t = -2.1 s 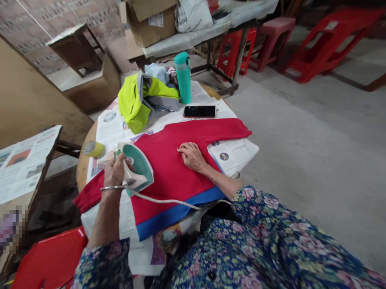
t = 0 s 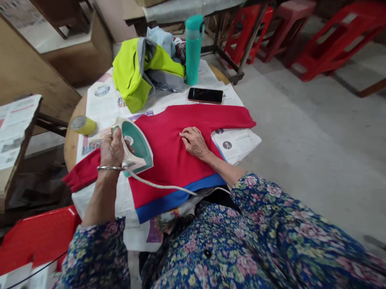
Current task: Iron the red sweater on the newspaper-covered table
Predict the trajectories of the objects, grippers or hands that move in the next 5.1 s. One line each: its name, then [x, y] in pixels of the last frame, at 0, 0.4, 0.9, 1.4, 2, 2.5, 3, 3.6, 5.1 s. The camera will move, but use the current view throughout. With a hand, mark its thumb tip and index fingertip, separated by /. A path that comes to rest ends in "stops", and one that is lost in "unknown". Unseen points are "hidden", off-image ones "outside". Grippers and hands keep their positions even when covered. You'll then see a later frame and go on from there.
white and teal clothes iron: [133, 149] [153, 183] [176, 160] [158, 150] [158, 150] [154, 151] [170, 150] [174, 195] [195, 126]
left hand: [123, 126]/[126, 141] [147, 172]/[146, 192] [175, 142]/[171, 156] [132, 129]/[140, 138] [118, 141]/[118, 142] [123, 139]/[122, 130] [144, 136]/[145, 128] [142, 136]/[143, 127] [181, 140]/[183, 136]
right hand: [182, 138]/[176, 138] [182, 137]/[176, 138] [185, 136]/[175, 136] [185, 138]/[175, 137] [188, 140]/[179, 140] [138, 147]/[148, 135] [159, 148]/[164, 145] [165, 218]/[171, 208] [181, 113]/[189, 116]

